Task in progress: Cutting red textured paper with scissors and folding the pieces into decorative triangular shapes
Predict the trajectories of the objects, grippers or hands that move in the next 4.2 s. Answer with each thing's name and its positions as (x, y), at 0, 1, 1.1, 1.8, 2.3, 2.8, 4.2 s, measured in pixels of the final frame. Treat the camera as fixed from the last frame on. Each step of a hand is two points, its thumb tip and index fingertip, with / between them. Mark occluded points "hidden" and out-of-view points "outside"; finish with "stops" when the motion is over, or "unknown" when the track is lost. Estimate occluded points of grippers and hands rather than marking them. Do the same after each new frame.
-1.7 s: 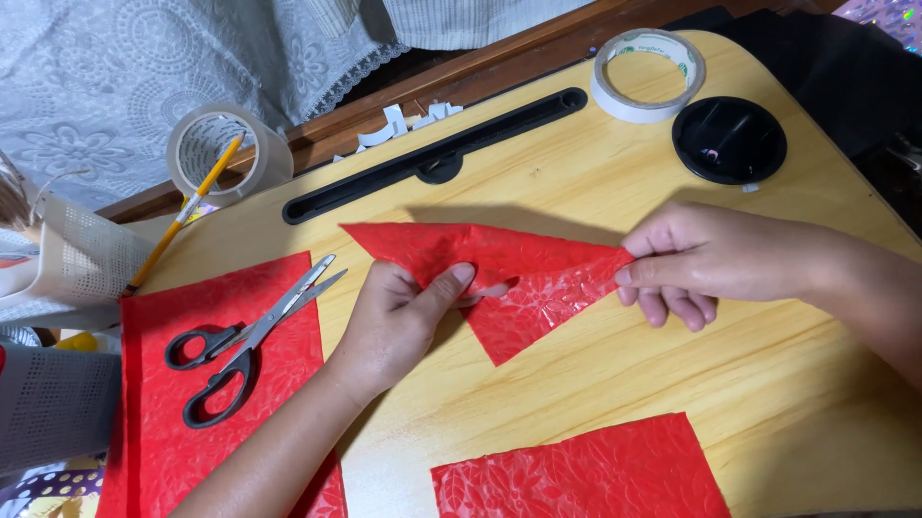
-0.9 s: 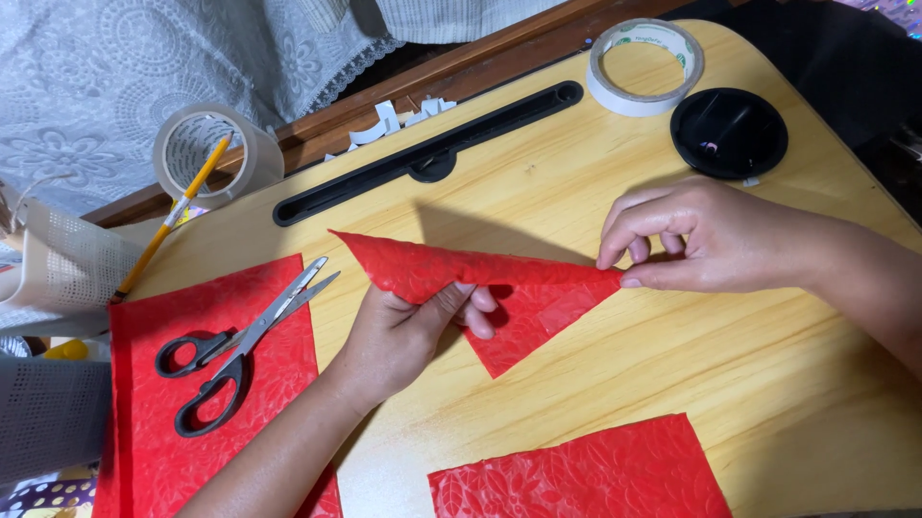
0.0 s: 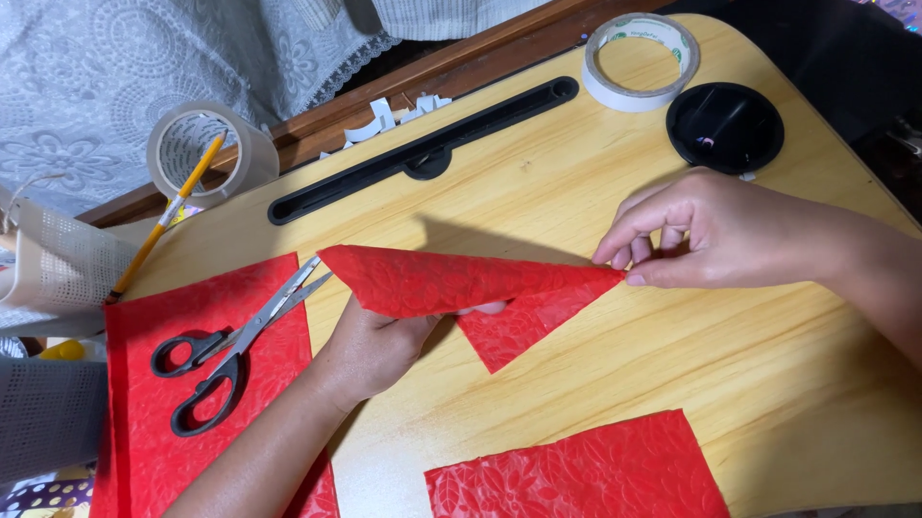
red textured paper piece: (483, 289) (480, 287) (480, 288) (477, 290) (474, 288) (471, 290) (469, 329)
left hand: (458, 298)/(494, 300) (445, 301)/(457, 296) (442, 303)/(452, 297) (422, 359)/(430, 351) (424, 362)/(432, 351) (430, 359)/(439, 346) (431, 359)/(442, 341)
right hand: (632, 282)/(599, 270) (623, 274)/(615, 277) (623, 271)/(622, 274) (628, 268)/(622, 261) (628, 259)/(622, 258) (627, 257)/(622, 255) (638, 250)/(621, 262)

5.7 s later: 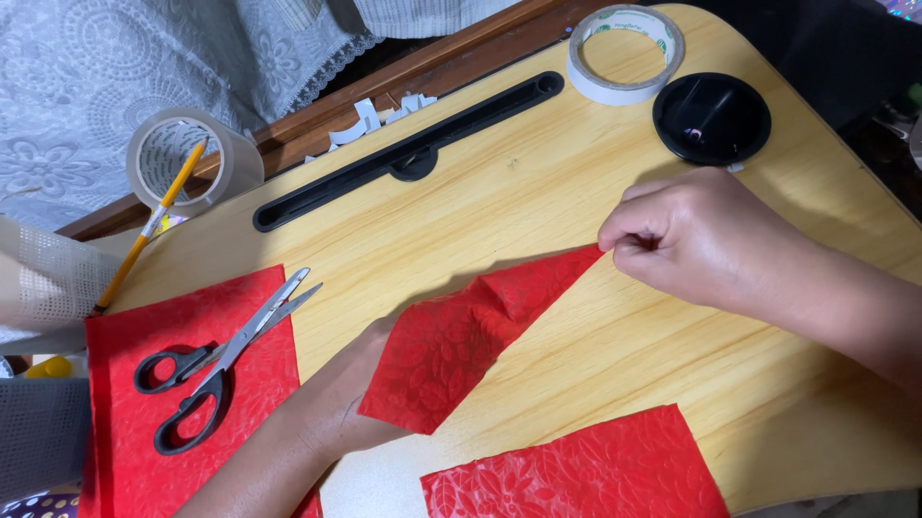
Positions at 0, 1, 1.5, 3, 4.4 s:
red textured paper piece: (464, 331) (509, 316) (508, 362) (706, 296) (543, 198)
left hand: (442, 382)/(466, 339) (431, 405)/(431, 401) (452, 344)/(456, 343) (632, 247)/(629, 227) (524, 132)/(528, 158)
right hand: (622, 235)/(610, 254) (559, 262)/(597, 213) (592, 216)/(547, 180) (611, 189)/(591, 169) (622, 166)/(628, 101)

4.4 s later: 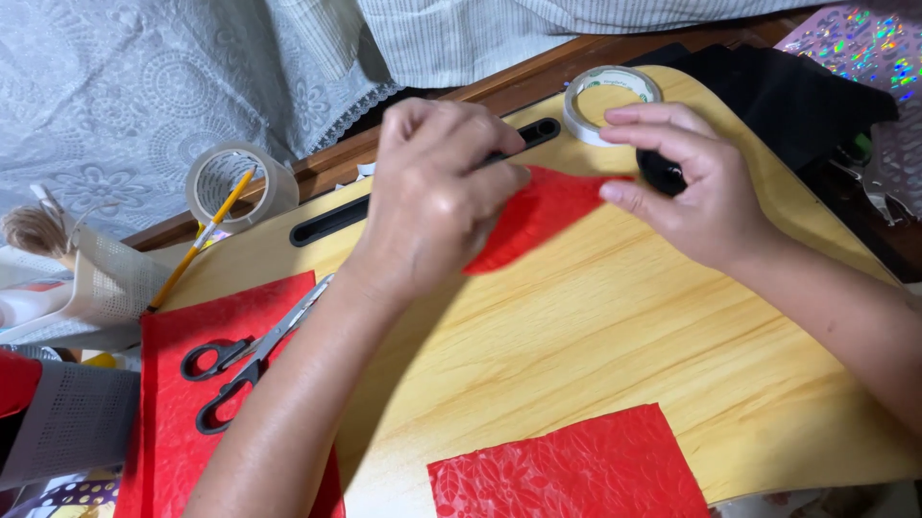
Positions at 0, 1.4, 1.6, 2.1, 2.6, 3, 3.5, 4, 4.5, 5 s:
red textured paper piece: (536, 209) (469, 222) (464, 232) (466, 235) (468, 239) (486, 261) (465, 262) (479, 290) (483, 300) (502, 250)
left hand: (519, 153)/(522, 174) (392, 168)/(415, 160) (396, 178)/(401, 176) (396, 175)/(391, 174) (391, 192)/(397, 202) (487, 183)/(478, 206) (468, 184)/(459, 206) (498, 218)/(500, 227) (503, 226)/(505, 234) (428, 210)/(433, 204)
right hand: (602, 187)/(605, 134) (580, 240)/(588, 260) (582, 241)/(588, 260) (594, 249)/(611, 257) (581, 238)/(605, 253) (571, 265)/(580, 268) (580, 277)/(579, 282) (591, 223)/(573, 231) (579, 248)/(572, 220) (600, 197)/(591, 176)

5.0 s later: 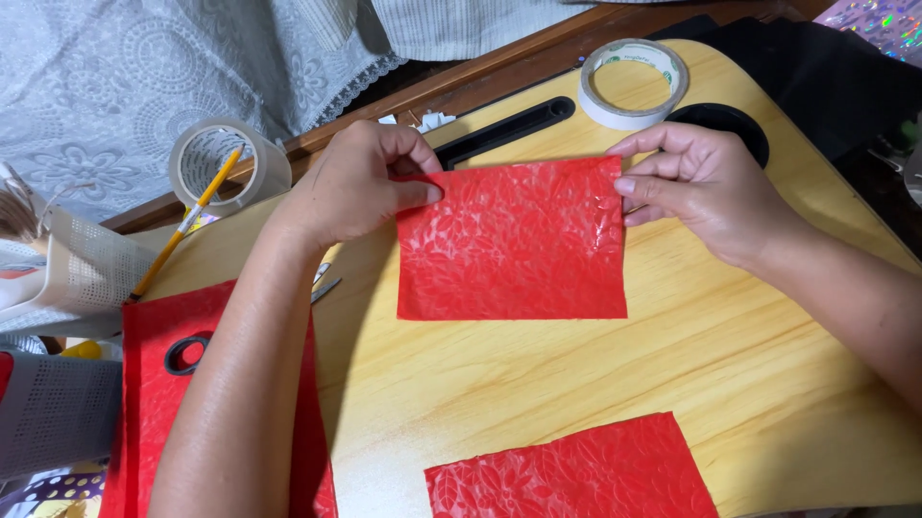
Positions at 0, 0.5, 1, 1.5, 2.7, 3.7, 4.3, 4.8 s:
red textured paper piece: (511, 240) (514, 246) (504, 253) (503, 252) (546, 216) (566, 189) (526, 219) (509, 228)
left hand: (433, 196)/(438, 189) (441, 194)/(444, 191) (435, 200)/(439, 200) (431, 202)/(443, 204) (472, 152)/(479, 146) (487, 116)/(502, 131) (469, 239)/(445, 260) (458, 228)/(479, 228)
right hand: (620, 185)/(611, 161) (611, 200)/(605, 160) (646, 176)/(611, 173) (619, 217)/(588, 217) (639, 156)/(601, 148) (647, 150)/(602, 133) (599, 173)/(560, 175) (587, 229)/(563, 212)

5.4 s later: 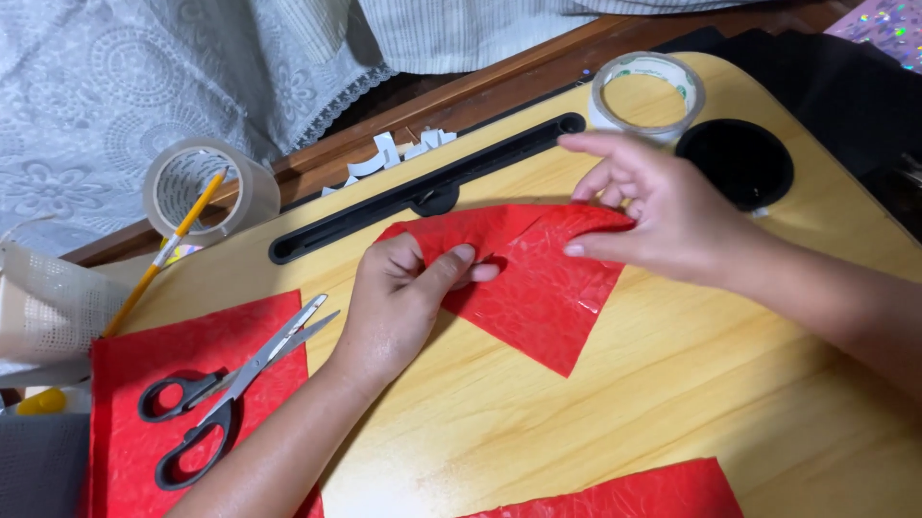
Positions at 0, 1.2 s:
red textured paper piece: (521, 273) (527, 303)
left hand: (468, 247)/(489, 246) (450, 304)/(486, 302)
right hand: (573, 253)/(567, 142) (639, 256)/(615, 247)

